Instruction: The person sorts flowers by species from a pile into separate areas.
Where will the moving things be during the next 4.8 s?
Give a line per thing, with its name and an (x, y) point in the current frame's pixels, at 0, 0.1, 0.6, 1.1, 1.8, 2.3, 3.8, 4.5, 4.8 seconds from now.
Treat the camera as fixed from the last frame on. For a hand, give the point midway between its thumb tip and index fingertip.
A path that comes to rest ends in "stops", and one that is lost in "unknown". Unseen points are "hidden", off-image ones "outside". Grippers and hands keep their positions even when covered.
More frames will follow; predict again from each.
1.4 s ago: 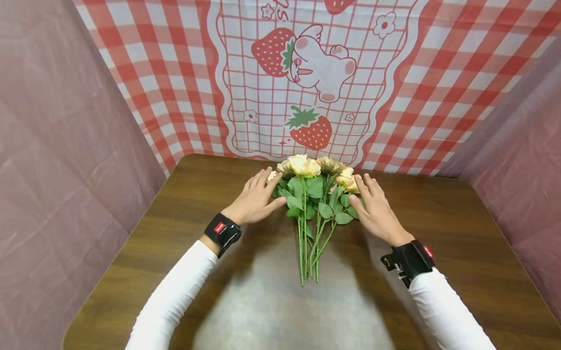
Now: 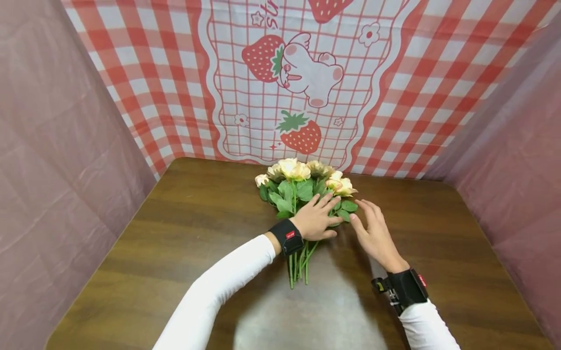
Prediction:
bunch of pale yellow flowers: (298, 199) (298, 198) (296, 199) (282, 199) hidden hidden (213, 193) (208, 190) (208, 190)
peach rose: (333, 206) (334, 205) (332, 206) (317, 204) hidden hidden (248, 195) stops
left hand: (345, 226) (345, 225) (336, 221) (323, 217) unknown

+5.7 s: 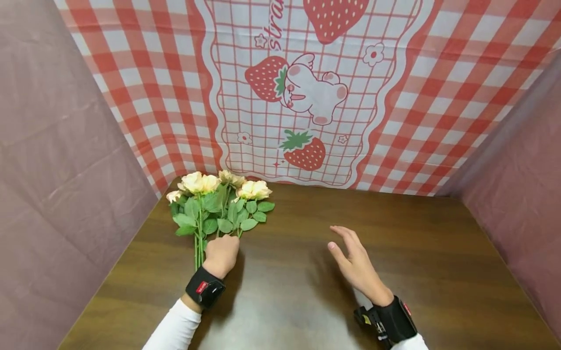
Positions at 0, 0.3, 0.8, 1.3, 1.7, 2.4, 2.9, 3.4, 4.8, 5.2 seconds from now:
peach rose: (246, 215) (246, 215) (250, 219) (250, 206) (260, 194) (306, 190) (320, 201) (322, 199) (407, 207) (411, 229)
left hand: (239, 248) (241, 251) (244, 256) (246, 243) (256, 239) (296, 242) (309, 252) (296, 238) (260, 215) (261, 216)
right hand: (335, 234) (332, 238) (329, 239) (326, 241) (319, 241) (305, 240) (311, 242) (321, 237) (408, 232) (417, 252)

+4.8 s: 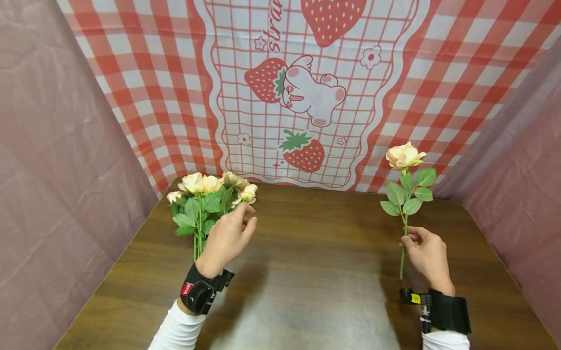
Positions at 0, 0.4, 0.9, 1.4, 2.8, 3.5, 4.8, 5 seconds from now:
peach rose: (407, 202) (412, 223) (418, 234) (415, 240) stops
peach rose: (238, 204) (238, 204) (238, 204) (238, 204) (238, 204) (235, 217) (236, 208) (241, 207)
left hand: (260, 215) (261, 216) (262, 215) (261, 216) (230, 239) (231, 240) (243, 230) (247, 229)
right hand: (408, 232) (418, 252) (424, 267) unknown

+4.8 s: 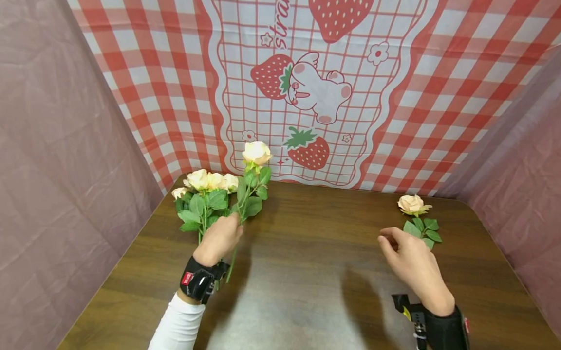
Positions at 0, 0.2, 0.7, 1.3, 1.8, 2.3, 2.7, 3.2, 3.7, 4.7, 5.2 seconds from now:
peach rose: (246, 199) (251, 197) (261, 196) (295, 207) (303, 213) (310, 212) (339, 197) (392, 191) (404, 202) (401, 234) (402, 236)
left hand: (247, 227) (252, 225) (264, 227) (292, 244) (306, 251) stops
right hand: (382, 235) (374, 236) (338, 244) (305, 255) (301, 260) (308, 260) (334, 244) (380, 230) (400, 237) (418, 270) (416, 271)

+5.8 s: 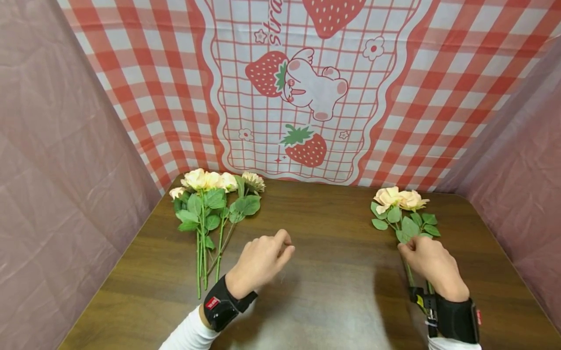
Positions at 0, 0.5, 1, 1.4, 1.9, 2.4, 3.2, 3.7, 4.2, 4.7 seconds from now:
pale sunflower: (239, 213) (239, 213) (239, 213) (239, 213) (238, 204) (236, 195) (236, 181) (254, 173) (270, 176) (293, 187)
left hand: (296, 246) (284, 236) (243, 229) (233, 239) (232, 238) (227, 235) (234, 225) (255, 221) (273, 229) (294, 241)
right hand: (409, 250) (402, 251) (398, 250) (393, 249) (382, 249) (373, 247) (351, 237) (324, 246) (298, 245) (295, 243)

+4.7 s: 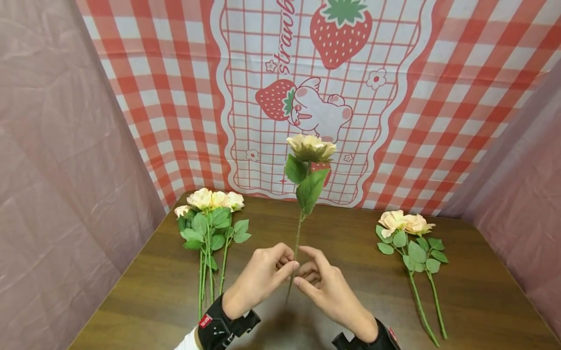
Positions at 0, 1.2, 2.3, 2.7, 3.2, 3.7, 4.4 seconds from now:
pale sunflower: (302, 207) (325, 207) (337, 207) (335, 213) (333, 227) (328, 237) (326, 246)
left hand: (300, 263) (301, 257) (256, 231) (247, 229) (229, 237) (230, 237) (233, 250)
right hand: (301, 265) (314, 262) (333, 252) (336, 255) (338, 262) (336, 269) (335, 278)

